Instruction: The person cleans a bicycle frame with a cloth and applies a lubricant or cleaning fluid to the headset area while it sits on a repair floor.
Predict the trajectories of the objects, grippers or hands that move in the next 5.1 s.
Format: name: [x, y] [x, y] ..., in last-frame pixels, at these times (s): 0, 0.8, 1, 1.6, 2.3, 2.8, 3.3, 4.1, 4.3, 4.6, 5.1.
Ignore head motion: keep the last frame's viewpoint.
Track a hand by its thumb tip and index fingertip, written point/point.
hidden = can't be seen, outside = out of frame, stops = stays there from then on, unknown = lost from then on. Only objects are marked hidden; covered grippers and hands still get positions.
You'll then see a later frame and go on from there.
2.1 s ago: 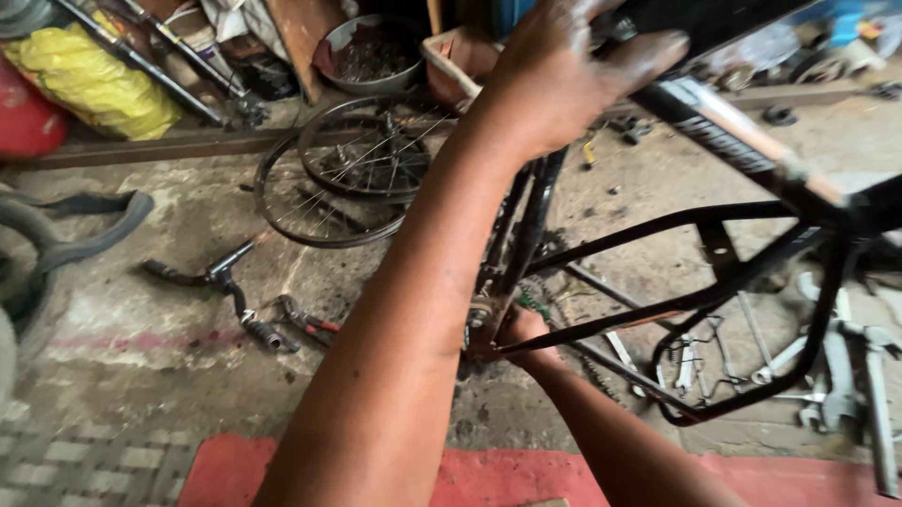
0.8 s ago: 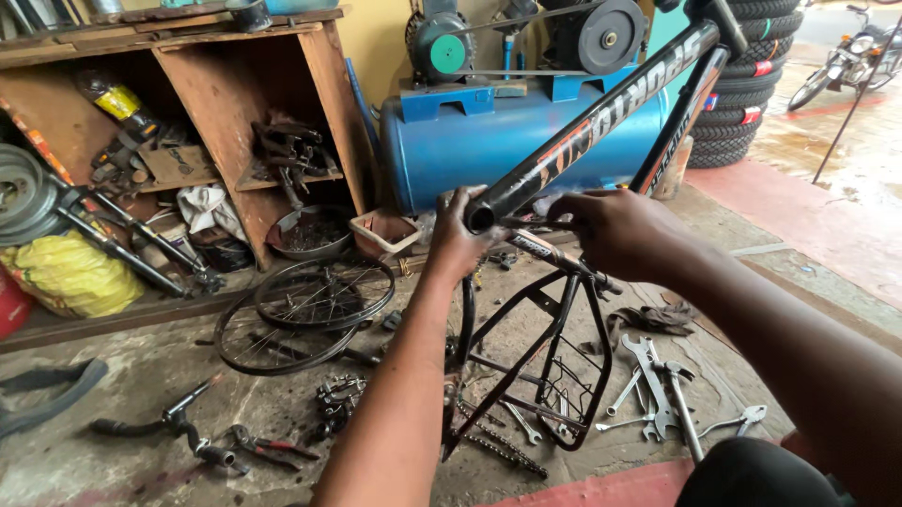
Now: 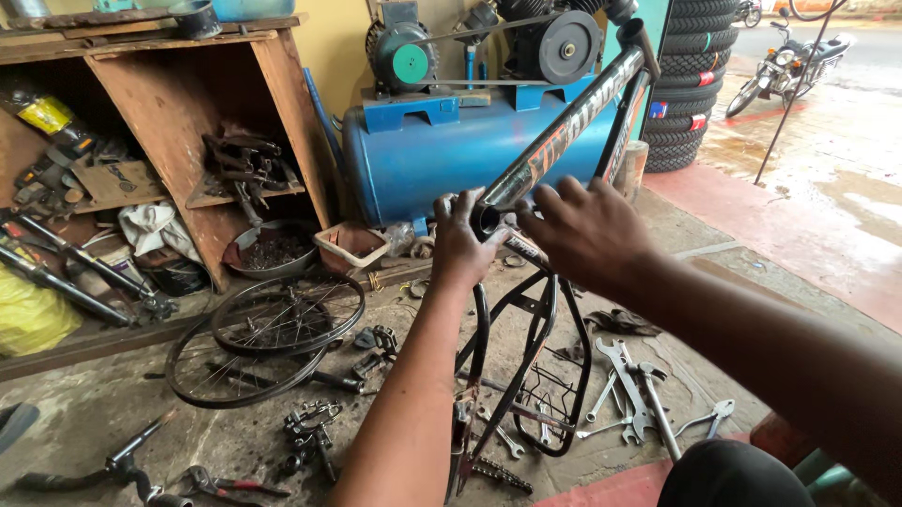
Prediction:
black and orange bicycle frame: [528, 253] [532, 250] [519, 257] [472, 272] [163, 450] [155, 446] [175, 446] [170, 446] [160, 432] [190, 435] [149, 461]
thin metal hand tool: [516, 210] [573, 182] [593, 169] [440, 227] [206, 315] [378, 280] [383, 353] [389, 455] [401, 444] [407, 425] [411, 426]
yellow plastic tub of dark fluid: hidden hidden hidden [380, 449] [380, 449] [380, 449] [380, 449] [382, 435] [392, 441] [392, 440] [395, 427]
left hand: [508, 231]/[479, 185] [492, 245]/[473, 190] [477, 253]/[462, 201] [395, 246]/[379, 210] [24, 421]/[28, 354] outside/[24, 418] [35, 482]/[66, 421] [43, 475]/[69, 417] [28, 465]/[52, 413] [74, 467]/[92, 416] [226, 453]/[219, 411]
right hand: [539, 231]/[518, 203] [587, 197]/[585, 188] [582, 183]/[577, 182] [507, 184]/[504, 172] [211, 352]/[204, 347] [377, 304]/[379, 308] [386, 370]/[385, 367] [399, 450]/[402, 452] [415, 447]/[413, 446] [417, 434]/[417, 432] [429, 422]/[427, 424]

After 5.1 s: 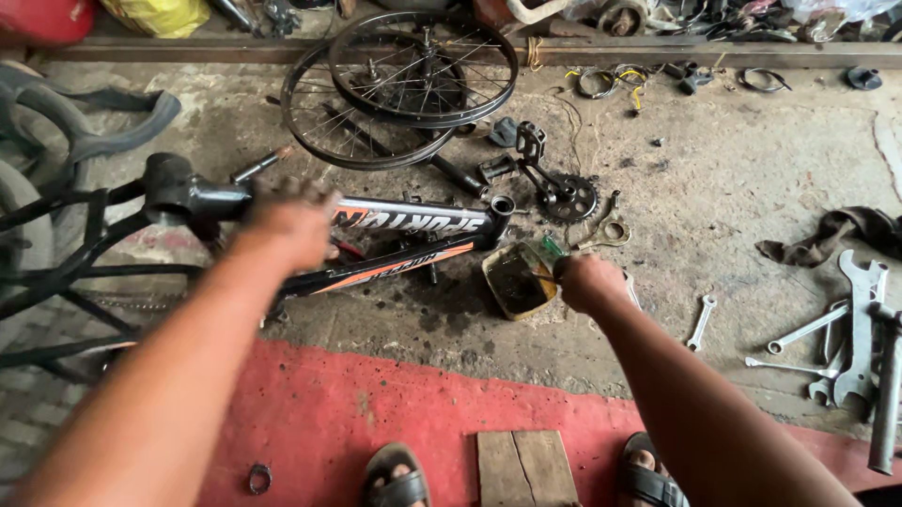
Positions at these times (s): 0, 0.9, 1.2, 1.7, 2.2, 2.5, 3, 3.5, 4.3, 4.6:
black and orange bicycle frame: [254, 232] [301, 272] [297, 265] [300, 264] stops
thin metal hand tool: [544, 277] [549, 211] [539, 194] [517, 189] [518, 195] [531, 202] [532, 204] [557, 222] [532, 209] [526, 211]
left hand: [334, 248]/[328, 195] [456, 236]/[455, 239] [458, 228]/[456, 234] stops
right hand: [570, 282]/[565, 281] [569, 220]/[562, 212] [552, 181]/[541, 187] [531, 163]/[542, 173] [537, 186]/[529, 185] [545, 195]/[540, 198] [555, 196]/[548, 200] [571, 222]/[568, 233] [543, 219]/[542, 211] [538, 220]/[533, 217]

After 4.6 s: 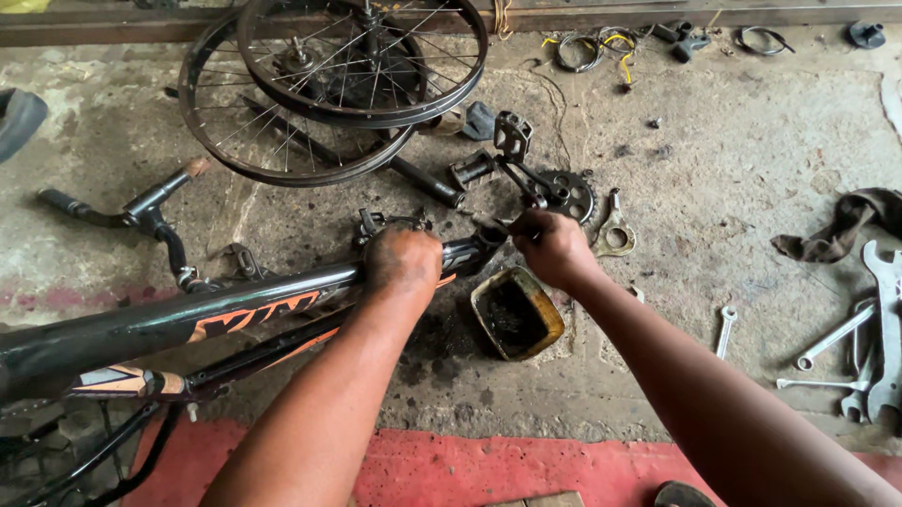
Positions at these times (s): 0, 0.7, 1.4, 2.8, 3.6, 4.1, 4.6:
thin metal hand tool: [502, 228] [505, 218] [637, 106] [521, 261] [515, 219] [508, 222] [507, 243]
right hand: [517, 239]/[510, 235] [500, 246]/[505, 228] [626, 147]/[633, 117] [546, 268]/[546, 267] [545, 221]/[522, 223] [540, 226]/[518, 224] [533, 245]/[510, 238]

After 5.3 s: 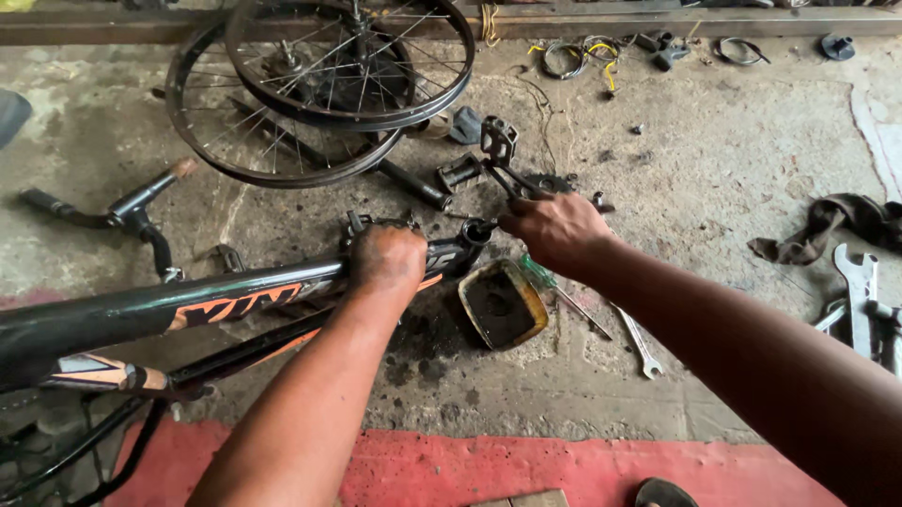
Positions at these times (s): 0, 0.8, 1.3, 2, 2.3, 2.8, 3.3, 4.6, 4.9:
thin metal hand tool: [493, 224] [480, 233] [463, 237] [485, 224] [479, 235] [484, 240] [479, 239] [487, 225] [489, 218]
right hand: [525, 227]/[500, 220] [502, 249]/[489, 234] [490, 244]/[473, 231] [505, 237]/[487, 226] [501, 245]/[485, 234] [514, 252]/[491, 239] [505, 243]/[490, 237] [514, 225]/[487, 217] [530, 214]/[501, 215]

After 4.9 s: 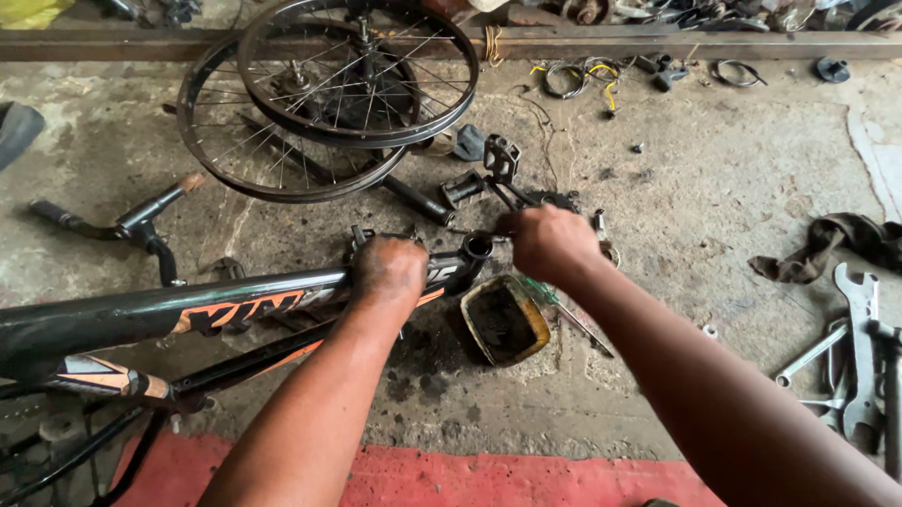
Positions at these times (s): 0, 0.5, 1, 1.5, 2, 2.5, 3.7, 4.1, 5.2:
black and orange bicycle frame: [200, 313] [204, 312] outside outside outside outside outside outside outside
thin metal hand tool: [493, 234] [505, 248] [514, 210] [422, 220] outside hidden outside hidden [457, 251]
left hand: [407, 262]/[405, 271] [411, 264]/[410, 269] [326, 267]/[337, 235] [123, 403]/[126, 242] outside outside outside outside [137, 358]/[143, 323]
right hand: [534, 230]/[506, 231] [531, 243]/[524, 247] [503, 253]/[514, 218] [365, 329]/[389, 257] outside unknown

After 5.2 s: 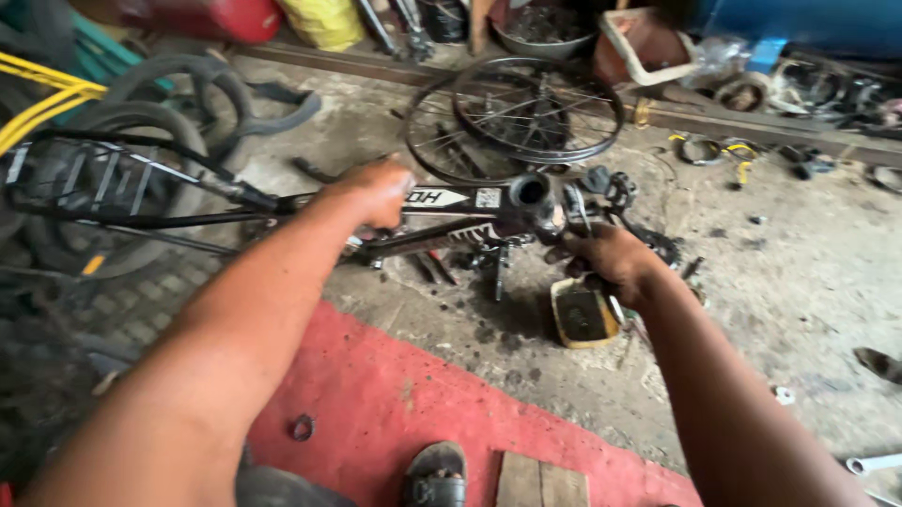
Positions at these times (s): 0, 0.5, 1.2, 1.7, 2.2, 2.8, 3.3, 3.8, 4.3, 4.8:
black and orange bicycle frame: [324, 211] [387, 172] [410, 198] [413, 199] [424, 199] [424, 201] [423, 197] [401, 181] [375, 191] [378, 188]
thin metal hand tool: [582, 218] [611, 232] [636, 285] [654, 291] [633, 314] [642, 285] [632, 301] [638, 173] [589, 155] [651, 193]
left hand: [390, 221]/[395, 208] [521, 210]/[518, 161] [549, 214]/[564, 213] [547, 217]/[560, 220] [555, 234]/[564, 232] [554, 230]/[564, 229] [556, 226]/[563, 224] [532, 201]/[542, 199] [589, 268]/[568, 193] [630, 229]/[578, 199]
right hand: [563, 243]/[553, 245] [602, 254]/[602, 259] [644, 288]/[636, 284] [655, 238]/[615, 224] [652, 331]/[652, 319] [644, 316]/[647, 324] [650, 306]/[652, 309] [657, 215]/[659, 203] [602, 192]/[612, 178] [680, 201]/[675, 186]

